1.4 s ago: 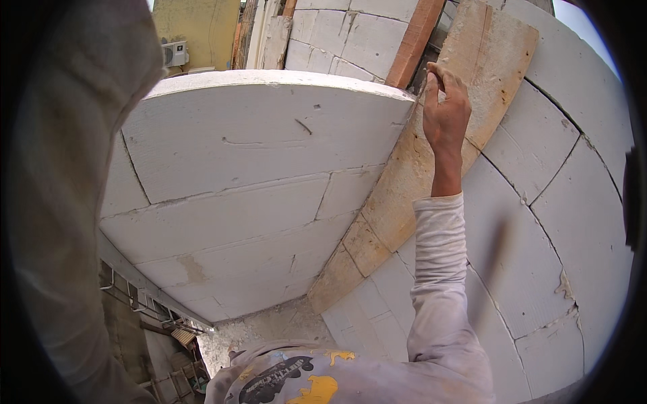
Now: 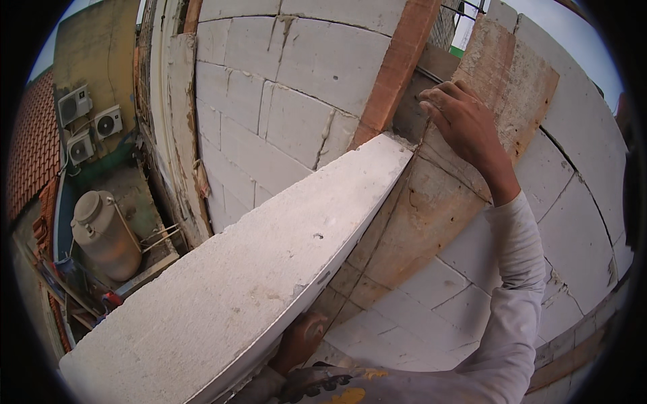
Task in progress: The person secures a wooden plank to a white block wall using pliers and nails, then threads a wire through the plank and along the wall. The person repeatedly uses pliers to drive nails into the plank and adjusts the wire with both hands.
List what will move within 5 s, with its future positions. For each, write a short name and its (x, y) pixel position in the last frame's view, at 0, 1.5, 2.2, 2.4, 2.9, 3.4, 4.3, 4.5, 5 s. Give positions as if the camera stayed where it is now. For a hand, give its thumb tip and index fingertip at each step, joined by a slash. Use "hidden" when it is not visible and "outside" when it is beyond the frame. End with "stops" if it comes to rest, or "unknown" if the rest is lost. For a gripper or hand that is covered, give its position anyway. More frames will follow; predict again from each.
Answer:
thin tie wire: (450, 174) (476, 194) (459, 183) (457, 181) hidden hidden hidden hidden hidden
left hand: (321, 329)/(322, 320) (456, 196)/(473, 176) (445, 179)/(448, 172) (443, 179)/(445, 171) (447, 187)/(457, 166) (466, 239)/(453, 238) (525, 354)/(535, 342) (525, 350)/(536, 337) (531, 350)/(533, 341)
right hand: (428, 101)/(429, 92) (482, 206)/(485, 199) (467, 192)/(469, 186) (464, 189)/(466, 184) (483, 225)/(490, 209) outside outside outside outside

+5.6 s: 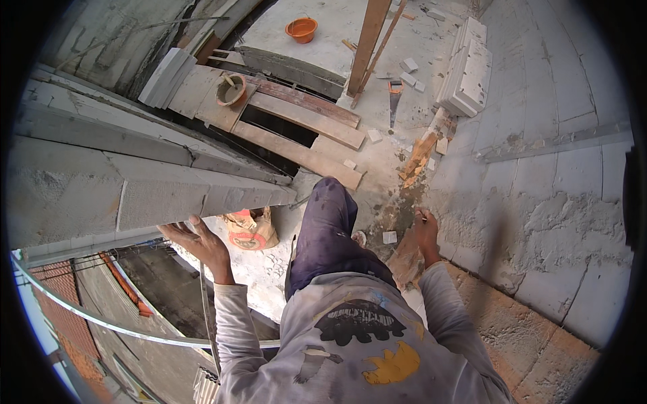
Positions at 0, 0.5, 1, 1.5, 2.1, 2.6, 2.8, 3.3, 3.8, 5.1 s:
metal pincer pliers with green and red handles: hidden (360, 51) (360, 51) (360, 51) (360, 51) (360, 51) (359, 57) (363, 41) outside (251, 87)
hammer with wooden handle: hidden (353, 52) (353, 52) (353, 52) (353, 52) (353, 52) (353, 52) (360, 44) outside (379, 103)
left hand: (195, 214)/(158, 217) (270, 218)/(248, 225) (317, 220)/(309, 231) (282, 148)/(281, 158) (235, 104)/(234, 114) (244, 78)/(240, 85) (246, 69)/(244, 74) (260, 82)/(260, 94) (261, 18)/(259, 29) (364, 116)/(361, 131)
right hand: (417, 213)/(416, 210) (384, 136)/(384, 136) (349, 57)/(349, 59) (365, 48)/(365, 50) (355, 44)/(357, 45) (360, 64)/(366, 57) (363, 68)/(367, 64) (363, 51)/(367, 49) outside (238, 74)/(237, 84)

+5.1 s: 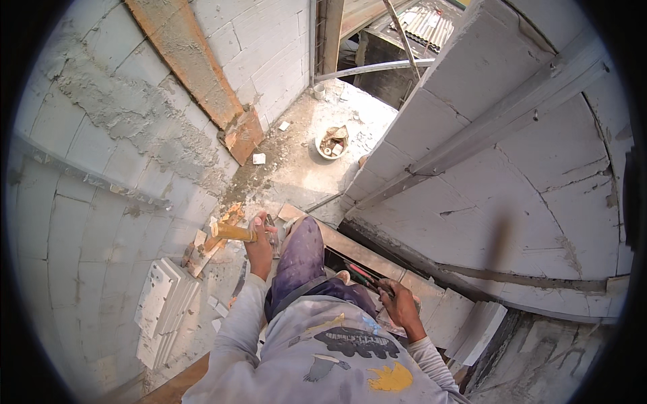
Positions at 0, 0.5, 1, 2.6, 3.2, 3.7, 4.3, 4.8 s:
metal pincer pliers with green and red handles: (368, 278) (316, 175) (309, 133) (460, 185) (434, 223) (445, 217) (593, 207) (621, 245)
hammer with wooden handle: (243, 234) (237, 122) (287, 86) (476, 115) hidden hidden hidden hidden
small bunch of nails: hidden hidden hidden (467, 112) (487, 127) (549, 190) (615, 250) (609, 251)
left hand: (258, 219)/(264, 213) (253, 124)/(259, 131) (288, 77)/(301, 99) (470, 116)/(470, 121) (488, 130)/(487, 134) (550, 193)/(548, 200) (615, 248)/(620, 251) (613, 252)/(617, 255)
right hand: (382, 293)/(383, 283) (324, 164)/(322, 169) (306, 128)/(304, 132) (458, 171)/(448, 177) (433, 214)/(428, 209) (440, 208)/(436, 208) (582, 191)/(594, 197) (618, 222)/(623, 230)

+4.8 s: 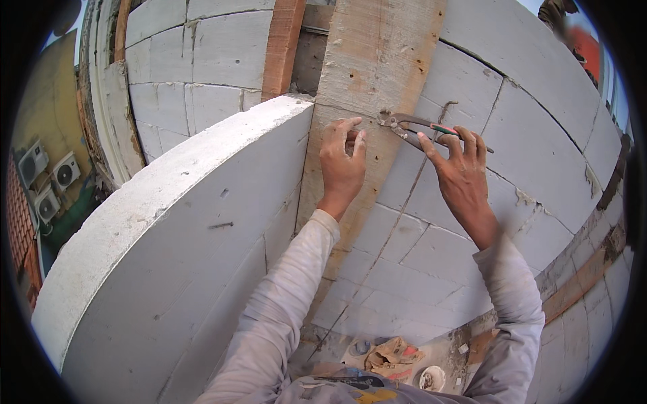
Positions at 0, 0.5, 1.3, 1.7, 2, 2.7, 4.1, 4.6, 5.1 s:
metal pincer pliers with green and red handles: (425, 131) (406, 134) (408, 131) (407, 132) (406, 128) (407, 133) (410, 140) (413, 159) (406, 152)
small bunch of nails: (350, 143) (344, 125) hidden hidden hidden hidden hidden hidden hidden
left hand: (362, 134)/(357, 119) (359, 113)/(356, 114) (372, 107)/(374, 113) (369, 111)/(378, 120) (406, 127)/(421, 139) (415, 114)/(426, 129) (415, 129)/(427, 141) (369, 103)/(370, 114) (366, 112)/(364, 116)
right hand: (448, 158)/(423, 135) (435, 158)/(421, 133) (425, 150)/(433, 156) (427, 150)/(435, 152) (432, 145)/(447, 149) (427, 152)/(430, 152) (434, 165)/(429, 163) (431, 173)/(419, 165) (424, 157)/(411, 165)

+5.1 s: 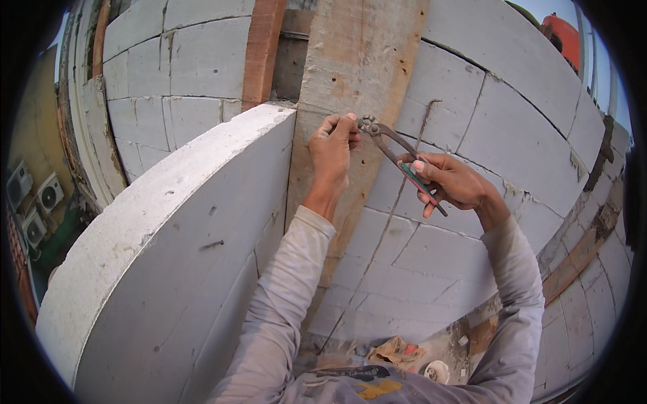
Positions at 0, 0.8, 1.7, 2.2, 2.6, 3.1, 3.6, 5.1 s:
metal pincer pliers with green and red handles: (396, 155) (381, 180) (381, 157) (373, 170) (383, 178) (385, 179) (388, 186) (385, 129)
small bunch of nails: hidden hidden hidden hidden hidden (341, 147) (323, 133) (314, 127)
left hand: (353, 116)/(351, 121) (382, 133)/(380, 156) (399, 137)/(393, 159) (385, 144)/(378, 165) (340, 112)/(341, 123) (331, 123)/(338, 130) (307, 112)/(317, 114) (317, 114)/(315, 117)
right hand: (416, 159)/(401, 167) (381, 194)/(388, 191) (395, 176)/(385, 203) (387, 181)/(360, 196) (398, 196)/(376, 215) (393, 203)/(385, 201) (397, 208)/(390, 201) (392, 151)/(385, 146)

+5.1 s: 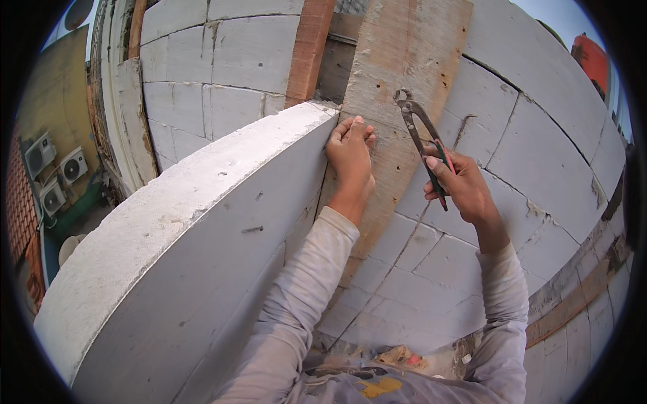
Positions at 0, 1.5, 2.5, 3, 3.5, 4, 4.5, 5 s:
metal pincer pliers with green and red handles: (425, 139) (391, 127) (413, 170) (458, 226) (470, 153) (393, 139) (391, 147) (388, 150)
small bunch of nails: (356, 129) (357, 139) (361, 132) (361, 134) (378, 162) (359, 179) (355, 130) (356, 123)
left hand: (360, 117)/(358, 119) (345, 128)/(352, 127) (349, 121)/(359, 117) (349, 118)/(364, 119) (367, 138)/(376, 136) (359, 174)/(362, 159) (341, 116)/(352, 111) (342, 114)/(357, 111)
right hand: (430, 161)/(423, 155) (414, 148)/(408, 127) (440, 198)/(431, 179) (474, 243)/(466, 222) (490, 184)/(488, 151) (429, 155)/(411, 130) (410, 170)/(418, 164) (406, 165)/(408, 190)

